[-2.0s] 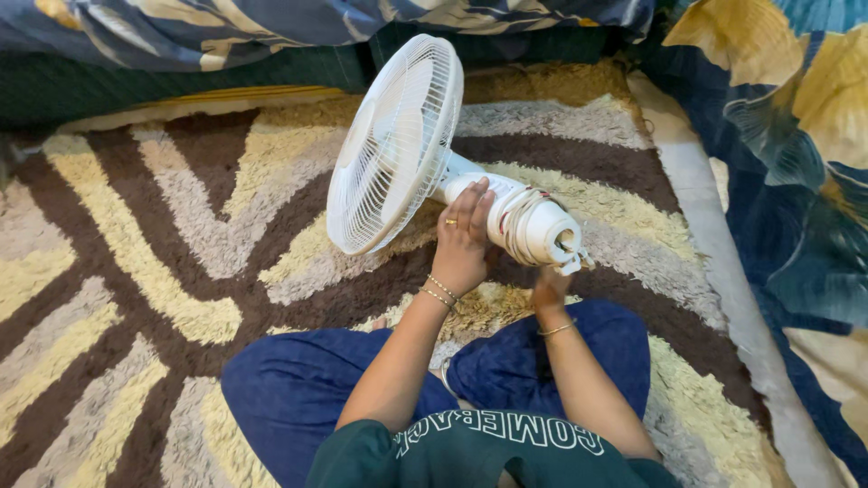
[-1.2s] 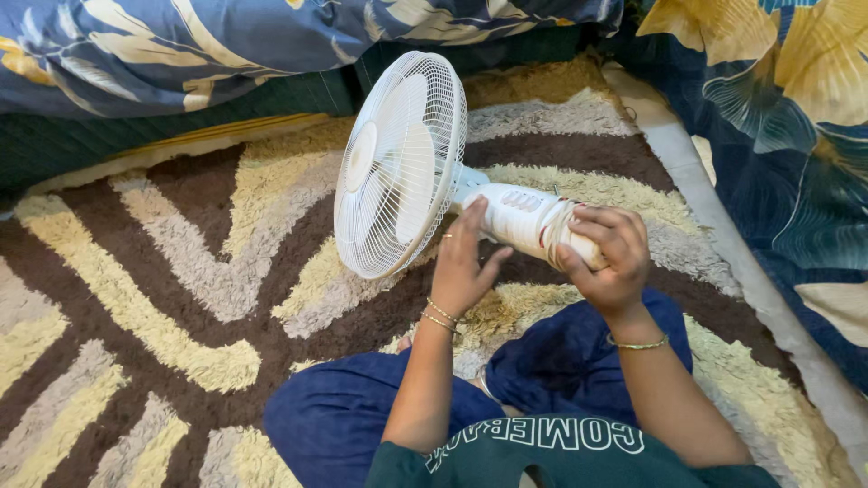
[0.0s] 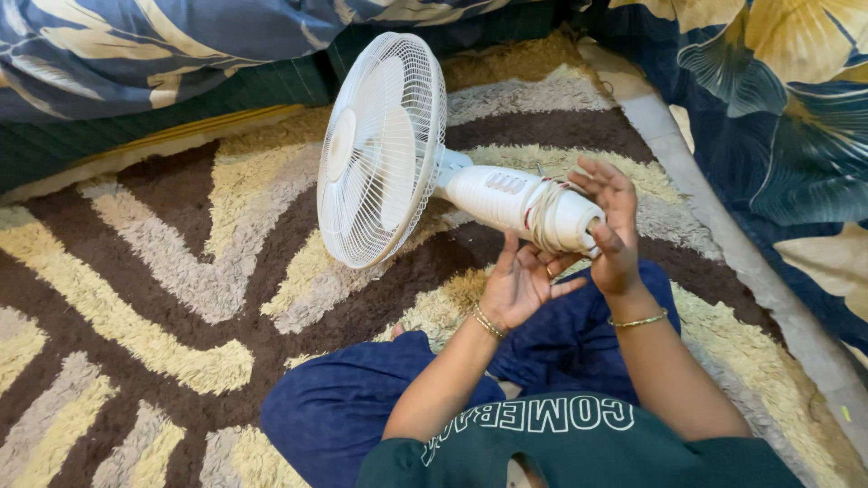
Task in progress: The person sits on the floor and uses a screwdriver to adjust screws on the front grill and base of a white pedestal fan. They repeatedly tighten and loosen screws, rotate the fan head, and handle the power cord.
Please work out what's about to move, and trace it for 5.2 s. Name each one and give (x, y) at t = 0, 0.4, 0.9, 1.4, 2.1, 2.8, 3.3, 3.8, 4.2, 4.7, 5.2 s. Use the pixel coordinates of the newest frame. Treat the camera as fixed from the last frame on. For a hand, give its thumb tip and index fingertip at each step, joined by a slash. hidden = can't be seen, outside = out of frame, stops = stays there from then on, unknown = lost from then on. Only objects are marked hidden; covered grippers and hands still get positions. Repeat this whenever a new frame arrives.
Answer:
white pedestal fan: (420, 169) (426, 169) (429, 172) (431, 175) (436, 174) (435, 171) (431, 174) (430, 169) (429, 171) (436, 167) (456, 164)
left hand: (506, 230)/(565, 229) (518, 238)/(564, 230) (542, 249)/(567, 238) (547, 253)/(571, 240) (550, 251)/(569, 240) (528, 238)/(562, 236) (520, 249)/(553, 236) (510, 262)/(558, 234) (501, 244)/(511, 218) (561, 278)/(560, 243) (573, 271)/(575, 247)
right hand: (599, 226)/(594, 165) (586, 206)/(582, 191) (575, 215)/(595, 213) (584, 223)/(596, 225) (593, 218)/(593, 222) (621, 209)/(617, 210) (653, 181)/(663, 84) (540, 205)/(549, 168) (549, 188)/(557, 181) (560, 193)/(567, 175) (613, 241)/(589, 164)

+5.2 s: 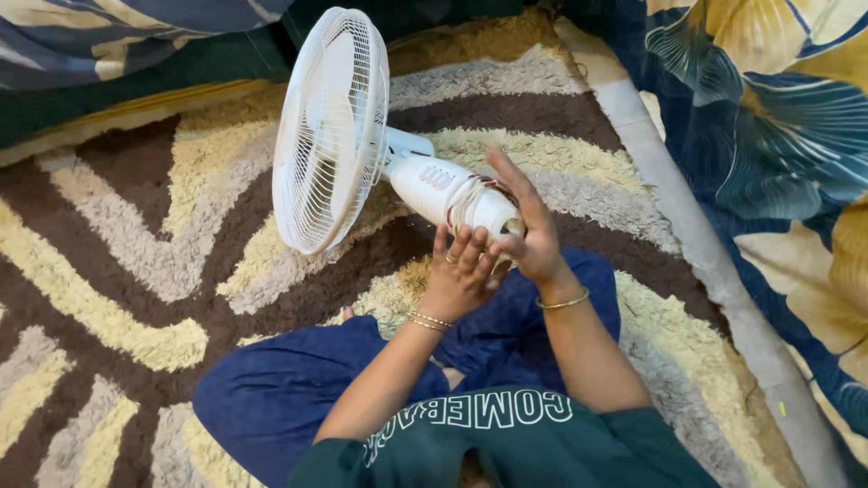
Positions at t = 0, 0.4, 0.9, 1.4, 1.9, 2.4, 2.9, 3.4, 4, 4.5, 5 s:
white pedestal fan: (372, 155) (374, 154) (384, 150) (386, 156) (383, 148) (372, 123) (346, 136) (329, 138) (374, 139) (389, 147) (380, 155)
left hand: (506, 265)/(498, 242) (421, 236)/(371, 222) (388, 253)/(298, 196) (399, 269)/(321, 198) (387, 256)/(316, 183) (357, 203)/(299, 126) (268, 184)/(236, 139) (255, 141)/(217, 117) (368, 222)/(330, 215) (358, 203)/(335, 204) (353, 207)/(344, 209)
right hand: (508, 240)/(499, 160) (519, 199)/(524, 180) (601, 117)/(590, 111) (590, 146)/(602, 134) (584, 137)/(591, 121) (512, 41)/(550, 5) (409, 39)/(470, 13) (438, 35)/(499, 30) (572, 114)/(593, 120) (587, 161)/(582, 162) (587, 160)/(572, 168)

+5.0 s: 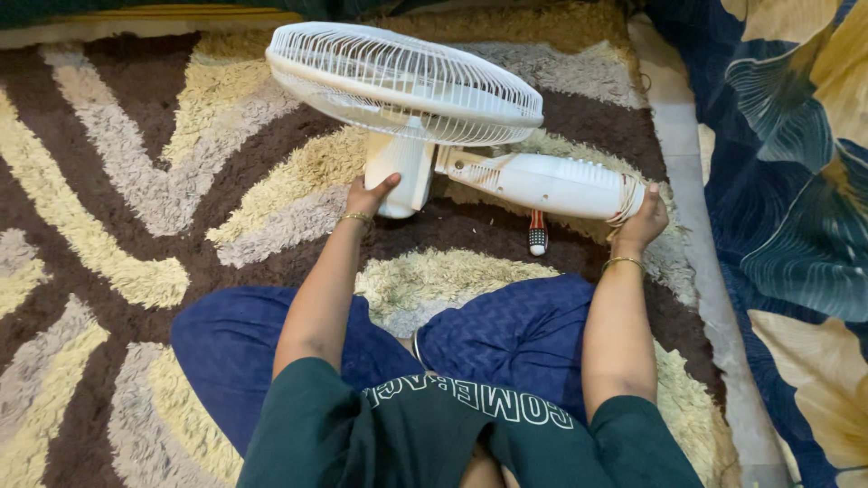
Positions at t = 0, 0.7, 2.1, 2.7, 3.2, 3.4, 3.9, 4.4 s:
white pedestal fan: (437, 126) (374, 148) stops
screwdriver with stars-and-stripes handle: (537, 229) (537, 229) (537, 229) (522, 240) (422, 253) (374, 227) (356, 203) (355, 201)
left hand: (398, 176)/(386, 175) (352, 203)/(320, 199) (412, 219)/(402, 208) (392, 209)/(404, 194) (398, 208)/(409, 193) stops
right hand: (659, 184)/(639, 188) (594, 172)/(580, 174) (507, 203)/(520, 207) (529, 258)/(552, 241) (489, 244)/(500, 222) (465, 230)/(477, 203) (440, 213)/(452, 188) (441, 215)/(451, 186)

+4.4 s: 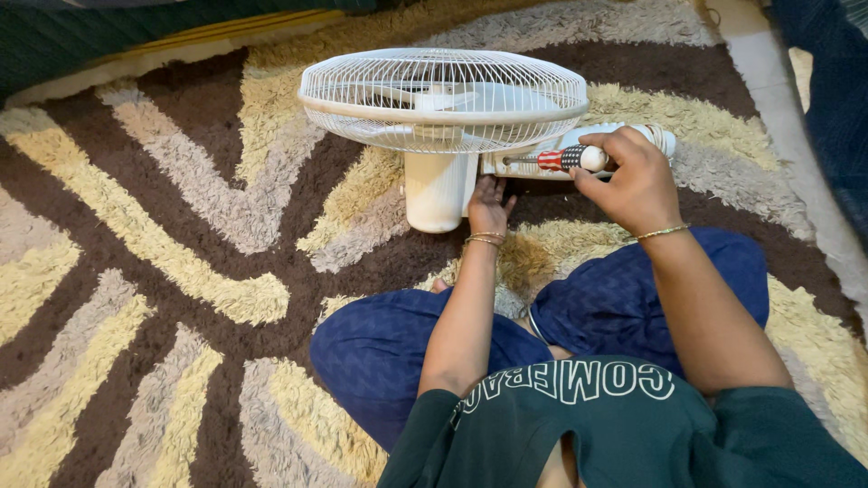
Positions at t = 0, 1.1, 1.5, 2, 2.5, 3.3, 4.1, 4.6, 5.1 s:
screwdriver with stars-and-stripes handle: (556, 160) (542, 167) (531, 170) (542, 174) (583, 173) (621, 190) (669, 189) (733, 147) (715, 135)
left hand: (482, 183)/(488, 173) (535, 176)/(531, 152) (536, 184)/(525, 155) (493, 185)/(480, 164) (487, 200)/(472, 180) (494, 204)/(486, 187) (542, 185)/(554, 120) (548, 187)/(556, 129) (560, 183)/(558, 126)
right hand: (576, 173)/(584, 142) (562, 183)/(548, 150) (541, 192)/(542, 160) (535, 183)/(558, 165) (593, 200)/(603, 172) (636, 204)/(647, 178) (704, 206)/(717, 185) (743, 169)/(769, 168) (701, 135)/(728, 140)

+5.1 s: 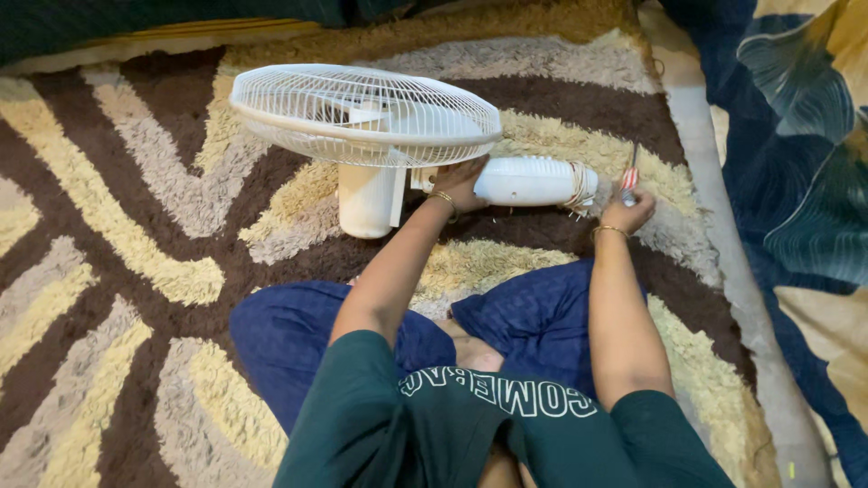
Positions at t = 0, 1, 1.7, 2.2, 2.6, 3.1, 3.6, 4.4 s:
white pedestal fan: (391, 146) (383, 153) (409, 215) (420, 219) (457, 188) (475, 162) (483, 153) (464, 180)
screwdriver with stars-and-stripes handle: (631, 178) (607, 175) (632, 187) stops
left hand: (486, 207)/(487, 153) (394, 158)/(364, 122) (316, 271)/(232, 257) (274, 267)/(258, 245) (294, 226)/(268, 190) (327, 126)/(307, 132) (422, 120)/(382, 82) (386, 184)/(348, 151)
right hand: (619, 176)/(640, 184) (597, 188)/(614, 182) (544, 178)/(522, 172) (542, 201)/(526, 173) (592, 218)/(582, 168) (599, 189)/(598, 160) (612, 177)/(613, 166) (367, 65)/(386, 42)

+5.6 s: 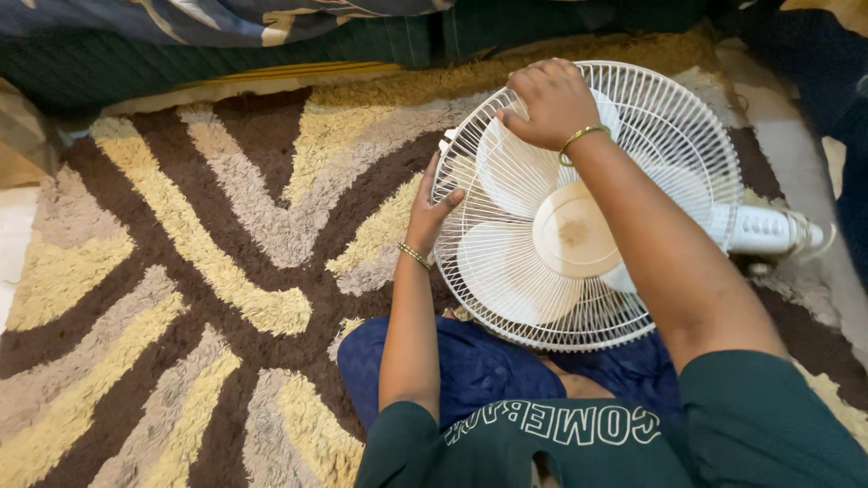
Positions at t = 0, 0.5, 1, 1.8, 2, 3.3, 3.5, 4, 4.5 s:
white pedestal fan: (597, 214) (586, 213) (575, 215) (582, 181) (594, 173) (598, 160) (597, 155) (568, 162) (559, 186)
left hand: (464, 193)/(438, 153) (460, 195)/(438, 164) (432, 221)/(427, 205) (532, 185)/(500, 149) (543, 156)/(510, 118) (538, 101)/(494, 78) (521, 103)/(473, 89) (452, 140)/(414, 143) (544, 95)/(500, 100)
right hand: (503, 115)/(516, 81) (638, 88)/(654, 63) (737, 230)/(695, 223) (722, 130)/(730, 119) (597, 161)/(608, 119) (750, 188)/(684, 170) (751, 187)/(678, 170) (784, 186)/(771, 172) (736, 202)/(731, 182)

